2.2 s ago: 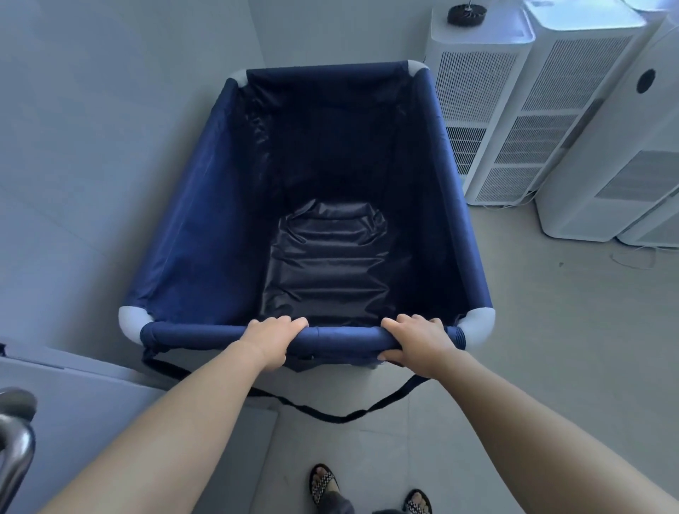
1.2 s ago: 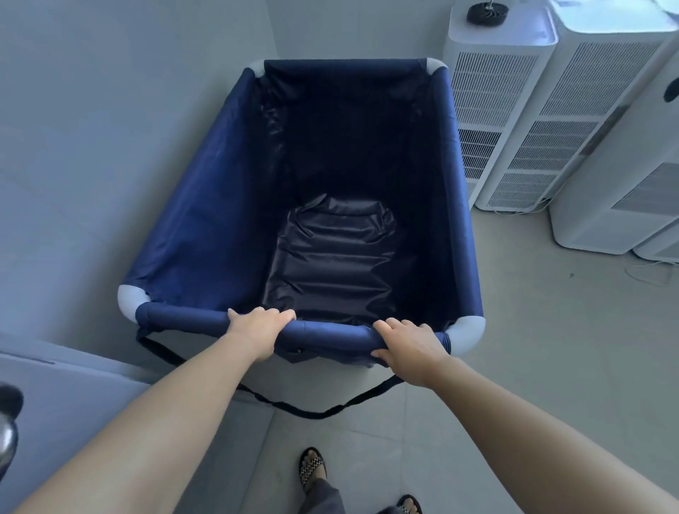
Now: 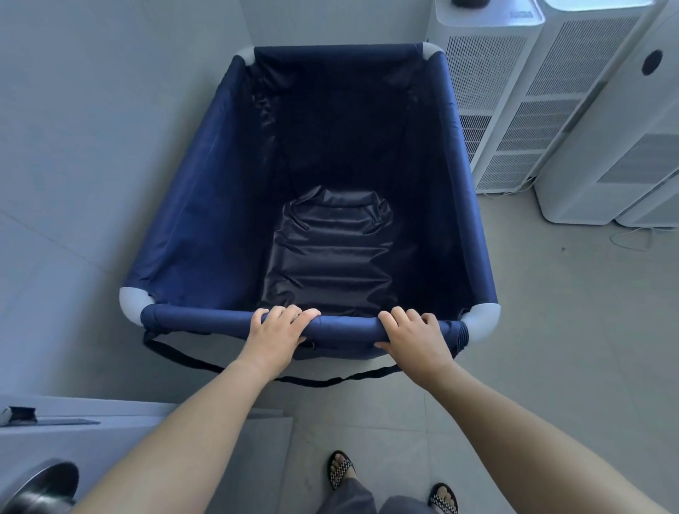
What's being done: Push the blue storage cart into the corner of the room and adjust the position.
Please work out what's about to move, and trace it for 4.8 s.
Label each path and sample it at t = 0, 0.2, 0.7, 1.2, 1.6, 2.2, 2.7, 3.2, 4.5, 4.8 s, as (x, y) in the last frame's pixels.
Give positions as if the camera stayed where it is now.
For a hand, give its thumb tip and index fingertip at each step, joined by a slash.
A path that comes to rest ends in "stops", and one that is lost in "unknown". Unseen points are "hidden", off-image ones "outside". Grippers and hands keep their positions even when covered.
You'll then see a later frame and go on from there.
blue fabric storage cart: (324, 198) (322, 198) (314, 190) (313, 194) (310, 207) (309, 203) (309, 187) (299, 184) (288, 193) (288, 196)
left hand: (299, 330)/(313, 307) (300, 324)/(306, 304) (281, 312)/(285, 298) (278, 322)/(270, 305) (280, 340)/(270, 322) (280, 337)/(272, 320) (277, 311)/(272, 295) (256, 308)/(252, 297) (268, 324)/(273, 297) (265, 323)/(269, 309)
right hand: (381, 352)/(392, 331) (377, 341)/(388, 325) (350, 327)/(360, 311) (348, 339)/(361, 321) (355, 352)/(367, 332) (355, 347)/(363, 323) (349, 323)/(360, 306) (330, 325)/(339, 309) (335, 334)/(347, 308) (339, 335)/(350, 314)

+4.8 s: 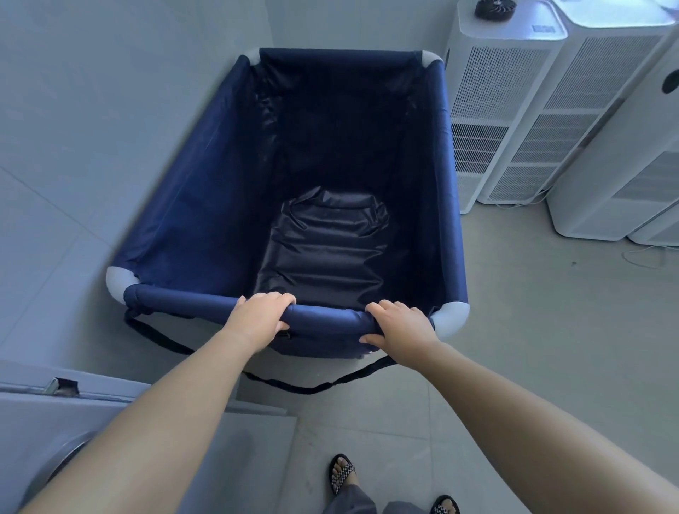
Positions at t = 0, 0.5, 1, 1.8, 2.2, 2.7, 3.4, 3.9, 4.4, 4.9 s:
left hand: (286, 318)/(289, 304) (292, 323)/(299, 303) (291, 319)/(296, 307) (301, 309)/(299, 312) (300, 308)/(300, 311) (289, 289)/(289, 297) (282, 299)/(294, 294) (285, 297)/(283, 310) (288, 294)/(281, 308) (290, 295)/(286, 314)
right hand: (359, 333)/(369, 313) (370, 333)/(379, 315) (371, 331)/(377, 312) (367, 328)/(391, 321) (368, 329)/(390, 320) (371, 284)/(381, 293) (366, 307)/(384, 321) (366, 306)/(381, 316) (367, 303)/(380, 317) (367, 308)/(372, 312)

